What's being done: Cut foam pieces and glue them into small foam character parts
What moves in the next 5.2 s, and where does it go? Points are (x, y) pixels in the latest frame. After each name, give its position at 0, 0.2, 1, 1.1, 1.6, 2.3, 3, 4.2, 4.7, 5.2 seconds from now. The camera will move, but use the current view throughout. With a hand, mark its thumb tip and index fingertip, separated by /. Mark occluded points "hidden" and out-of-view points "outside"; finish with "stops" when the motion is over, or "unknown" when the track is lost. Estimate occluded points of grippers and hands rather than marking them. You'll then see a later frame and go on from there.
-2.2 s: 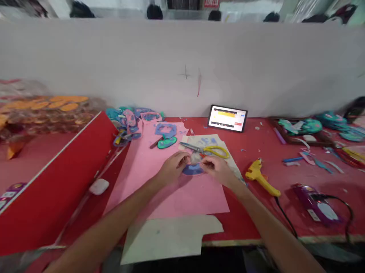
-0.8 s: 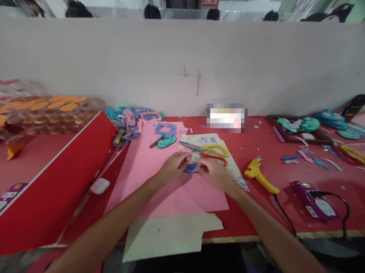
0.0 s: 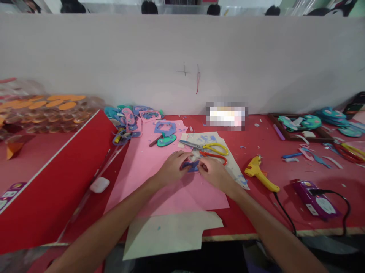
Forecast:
left hand: (188, 166)/(193, 157) (187, 165)/(193, 157) (183, 174)/(188, 170) (184, 175)/(190, 172) (186, 177)/(190, 173) (186, 177)/(190, 172) (186, 177)/(191, 171) (176, 163)/(182, 164) (175, 160)/(181, 159) (169, 163)/(182, 161)
right hand: (202, 167)/(203, 170) (203, 168)/(204, 171) (203, 166)/(209, 175) (200, 169)/(208, 179) (200, 170)/(205, 178) (202, 168)/(209, 177) (202, 167)/(209, 175) (211, 153)/(206, 145) (218, 158)/(210, 161) (214, 152)/(206, 144)

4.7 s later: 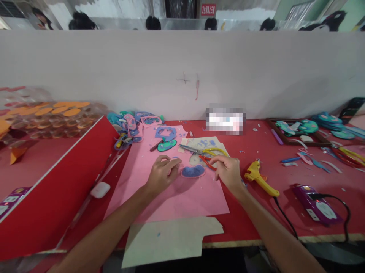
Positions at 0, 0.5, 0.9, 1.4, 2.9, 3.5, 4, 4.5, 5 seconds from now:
blue and pink foam piece: (193, 171) (193, 171) (193, 170) (193, 171) (194, 171) (194, 172) (192, 164) (189, 166) (188, 165)
left hand: (175, 164)/(182, 163) (170, 168)/(183, 165) (176, 171)/(185, 171) (182, 175)/(193, 174) (182, 171)/(189, 168) (182, 169)/(188, 163) (182, 165)/(184, 158) (187, 170)/(186, 156) (186, 170)/(185, 155)
right hand: (218, 162)/(210, 165) (213, 156)/(206, 149) (222, 165)/(212, 166) (199, 166)/(193, 160) (198, 176)/(193, 163) (199, 175)/(190, 166) (201, 167)/(197, 162) (197, 168)/(196, 167) (196, 168)/(195, 166)

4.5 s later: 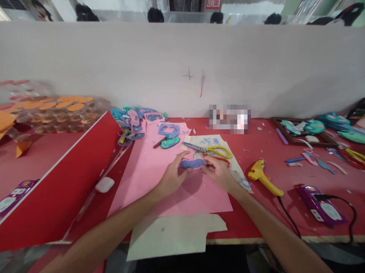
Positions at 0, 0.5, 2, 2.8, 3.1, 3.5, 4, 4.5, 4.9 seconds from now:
blue and pink foam piece: (193, 163) (192, 162) (194, 166) (193, 165) (193, 165) (193, 166) (191, 165) (184, 162) (184, 163)
left hand: (191, 168)/(189, 153) (189, 167)/(188, 153) (189, 171)/(193, 157) (187, 170)/(190, 155) (188, 170)/(191, 156) (188, 170)/(191, 156) (186, 169)/(188, 155) (180, 164)/(182, 151) (181, 161)/(182, 154)
right hand: (200, 165)/(199, 164) (200, 166)/(198, 163) (197, 172)/(194, 165) (200, 170)/(197, 164) (199, 169)/(197, 165) (199, 170)/(196, 166) (196, 166)/(195, 165) (195, 159)/(192, 161) (193, 160)/(191, 162)

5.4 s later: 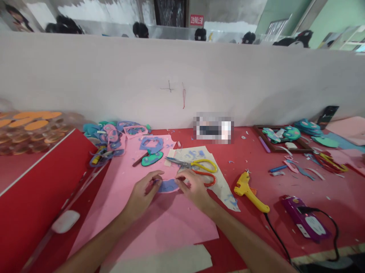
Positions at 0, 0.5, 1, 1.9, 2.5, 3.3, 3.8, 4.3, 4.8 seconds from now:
left hand: (160, 179)/(163, 174) (160, 181)/(163, 173) (167, 193)/(169, 193) (166, 193)/(170, 195) (166, 192)/(169, 192) (148, 173)/(149, 175) (136, 165)/(136, 160) (136, 165)/(137, 163) (137, 166)/(138, 164)
right hand: (176, 180)/(176, 182) (187, 174)/(186, 177) (176, 190)/(171, 193) (176, 193)/(171, 195) (175, 195)/(173, 197) (179, 187)/(179, 194) (190, 175)/(188, 179) (202, 173)/(195, 165) (203, 174)/(194, 163)

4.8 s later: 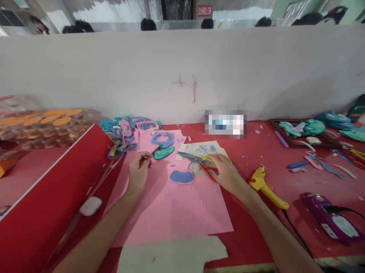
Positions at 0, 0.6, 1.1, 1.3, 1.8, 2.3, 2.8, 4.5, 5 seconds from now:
scissors with yellow and orange handles: (201, 160) (201, 157) (202, 158) (207, 153) (212, 152) (206, 158) (206, 158) (204, 162) (209, 160)
small cream foam scrap: (179, 157) (179, 157) (181, 148) (182, 145) (184, 136) (190, 122) (200, 133) hidden (197, 142)
left hand: (150, 159)/(150, 157) (153, 161)/(156, 159) (178, 155)/(178, 158) (183, 148)/(180, 151) (185, 138)/(185, 136) (182, 125)/(183, 128) (193, 134)/(193, 140) unknown
right hand: (214, 168)/(205, 157) (214, 164)/(211, 154) (210, 166)/(210, 158) (208, 166)/(210, 162) (209, 170)/(210, 168) (204, 174)/(207, 174) (205, 173)/(208, 174) (199, 182)/(207, 183) (206, 175)/(211, 179)

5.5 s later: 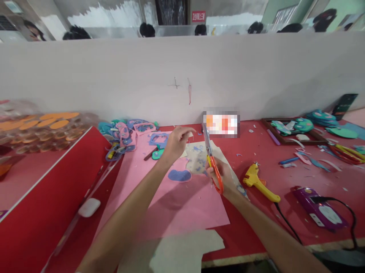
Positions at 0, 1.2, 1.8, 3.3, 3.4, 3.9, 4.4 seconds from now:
small cream foam scrap: (190, 134) (190, 130) (190, 125) (195, 133) (195, 132) (192, 132) (187, 128)
left hand: (189, 133)/(194, 134) (192, 132)/(187, 134) (190, 126)/(187, 137) (190, 137)/(184, 144) (189, 137)/(184, 144) (189, 133)/(185, 142) (185, 134)/(183, 138)

